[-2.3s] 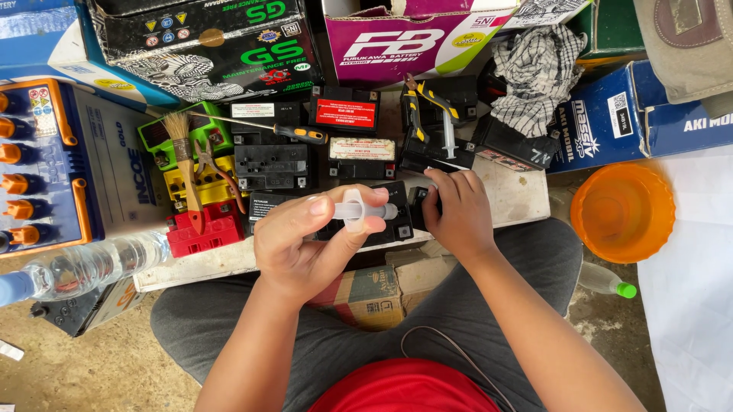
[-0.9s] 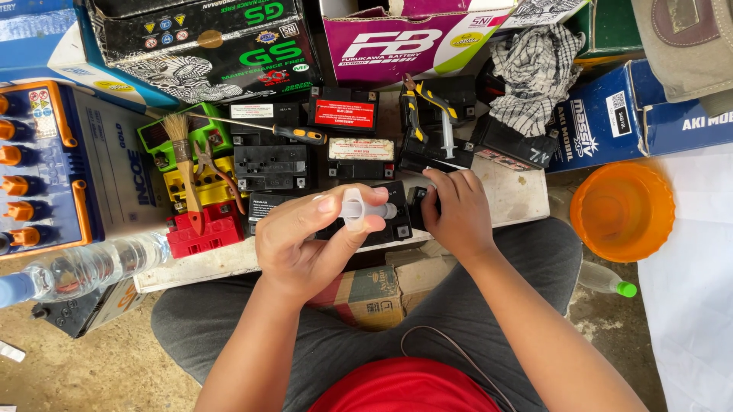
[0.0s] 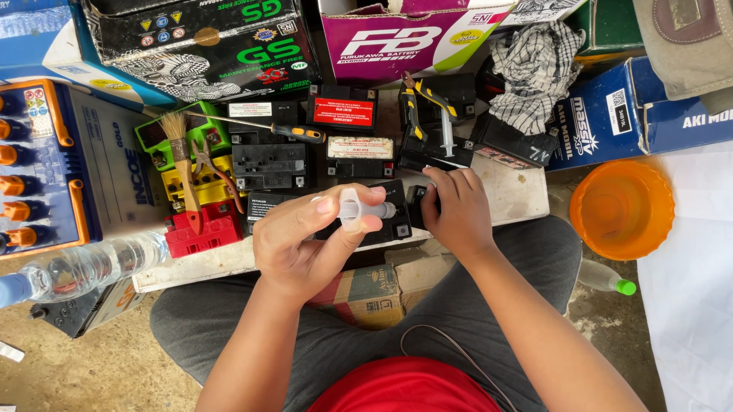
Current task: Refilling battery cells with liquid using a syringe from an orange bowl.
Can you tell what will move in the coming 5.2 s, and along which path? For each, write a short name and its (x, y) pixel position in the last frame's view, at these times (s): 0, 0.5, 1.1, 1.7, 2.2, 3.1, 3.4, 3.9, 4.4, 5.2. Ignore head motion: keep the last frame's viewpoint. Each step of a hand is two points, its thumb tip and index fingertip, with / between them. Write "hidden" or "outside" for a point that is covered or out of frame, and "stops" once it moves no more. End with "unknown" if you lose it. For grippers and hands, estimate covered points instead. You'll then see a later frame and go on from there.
left hand: (364, 221)/(331, 207) (364, 222)/(331, 209) (365, 221)/(332, 211) (364, 222)/(334, 208) (366, 221)/(339, 208) (368, 221)/(343, 204) (371, 220)/(344, 203) (367, 220)/(345, 207) stops

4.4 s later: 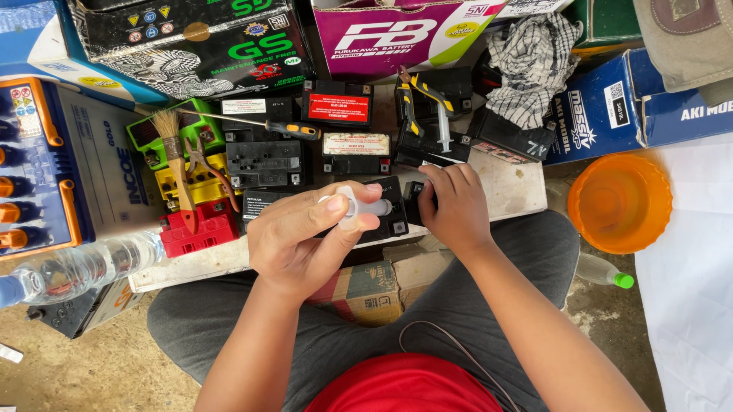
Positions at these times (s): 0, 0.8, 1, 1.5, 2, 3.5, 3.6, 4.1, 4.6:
clear plastic syringe with green needle hub: (360, 207) (359, 206) (360, 207) (360, 206) (362, 206) (359, 212) (360, 215) (406, 234) (641, 288)
left hand: (361, 218)/(341, 202) (357, 217)/(342, 205) (360, 215)/(343, 203) (361, 217)/(344, 202) (370, 217)/(348, 204) (362, 223)/(343, 207) (363, 225)/(339, 209) (402, 288)/(386, 287) (635, 312)/(646, 323)
right hand: (430, 182)/(421, 169) (430, 182)/(421, 169) (430, 182)/(421, 169) (430, 182)/(421, 169) (430, 182)/(421, 169) (430, 182)/(422, 168) (431, 182)/(425, 167) (488, 202)/(498, 190) (610, 281)/(620, 265)

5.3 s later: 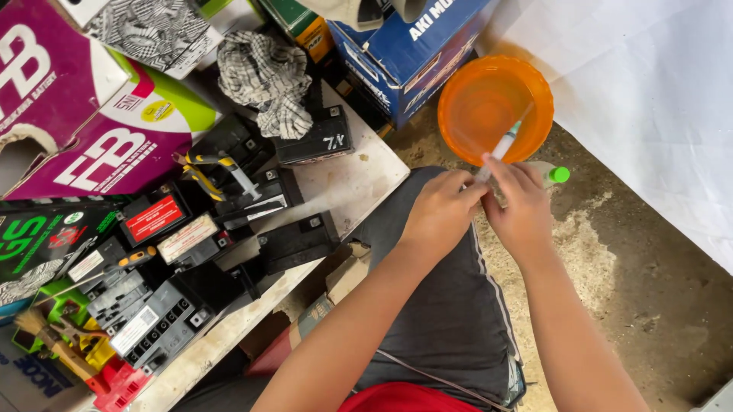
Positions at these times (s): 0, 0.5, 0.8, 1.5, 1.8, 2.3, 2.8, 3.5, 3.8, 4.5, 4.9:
clear plastic syringe with green needle hub: (496, 154) (501, 150) (501, 147) (493, 138) (494, 138) (491, 134) (489, 135) (493, 128) (487, 134) stops
left hand: (477, 189)/(484, 184) (478, 178)/(485, 179) (480, 175)/(484, 179) (476, 161)/(477, 164) (474, 165)/(478, 156) (475, 155)/(474, 147) (470, 159)/(471, 149) (471, 161)/(472, 147) (475, 156)/(482, 142) (455, 165)/(453, 167) (457, 161)/(455, 162)
right hand: (485, 183)/(484, 154) (488, 175)/(490, 157) (487, 168)/(491, 157) (482, 159)/(482, 151) (479, 157)/(478, 154) (481, 155)/(478, 150) (482, 156)/(478, 143) (489, 149)/(483, 140) (478, 155)/(478, 156) (474, 150)/(473, 142) (477, 145)/(475, 137)

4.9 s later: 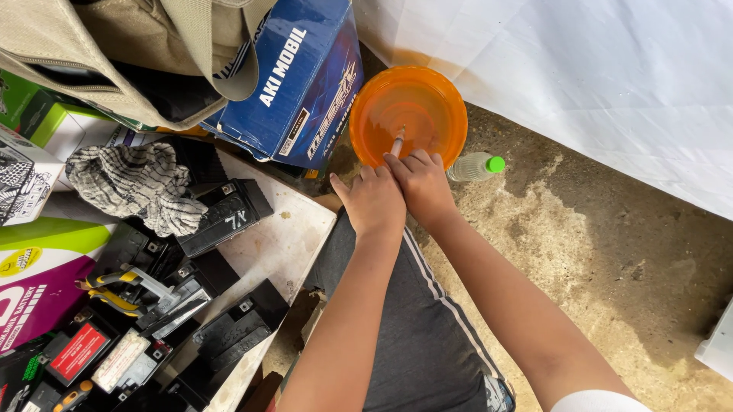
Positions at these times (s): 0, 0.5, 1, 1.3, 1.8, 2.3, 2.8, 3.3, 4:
left hand: (381, 184)/(381, 184) (382, 181)/(377, 187) (385, 182)/(375, 192) (385, 184)/(374, 191) (385, 187)/(374, 197) stops

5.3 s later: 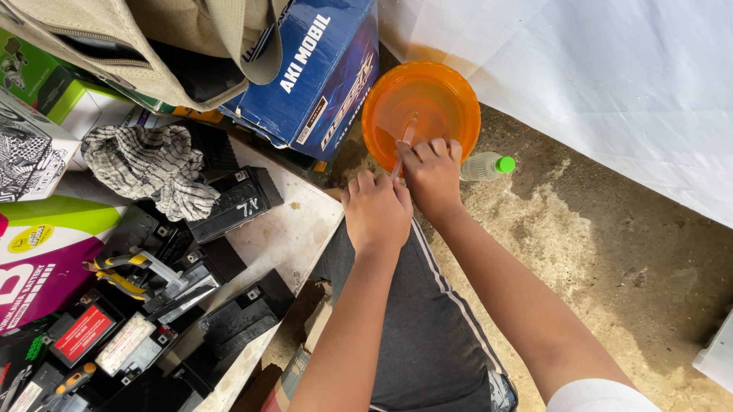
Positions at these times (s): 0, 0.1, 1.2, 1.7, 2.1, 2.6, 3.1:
clear plastic syringe with green needle hub: (404, 144) (404, 145) (238, 367) outside outside outside (112, 401)
left hand: (395, 181)/(386, 191) (395, 181)/(385, 192) outside outside outside outside outside
right hand: (410, 153)/(401, 146) (409, 150)/(400, 146) (252, 387)/(261, 317) outside/(175, 400) outside outside outside/(101, 353)

